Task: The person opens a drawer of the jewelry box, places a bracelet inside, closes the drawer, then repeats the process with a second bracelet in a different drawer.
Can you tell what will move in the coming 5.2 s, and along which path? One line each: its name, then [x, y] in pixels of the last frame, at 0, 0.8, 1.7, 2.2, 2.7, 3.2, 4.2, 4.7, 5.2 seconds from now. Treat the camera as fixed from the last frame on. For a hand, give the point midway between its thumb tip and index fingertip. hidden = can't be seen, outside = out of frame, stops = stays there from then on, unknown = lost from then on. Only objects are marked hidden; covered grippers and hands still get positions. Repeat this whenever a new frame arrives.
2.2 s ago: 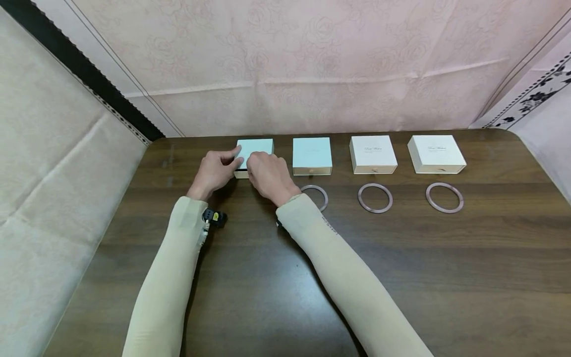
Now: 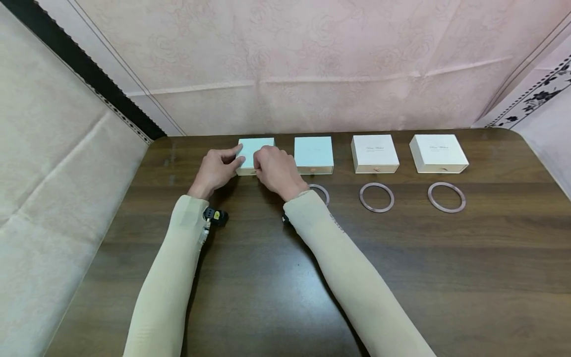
left hand: [241, 151] [242, 151] [239, 148] [234, 142] [252, 142] [273, 145] [300, 147] stops
right hand: [257, 171] [261, 167] [260, 170] [271, 166] [282, 163] [295, 164] [313, 174] stops

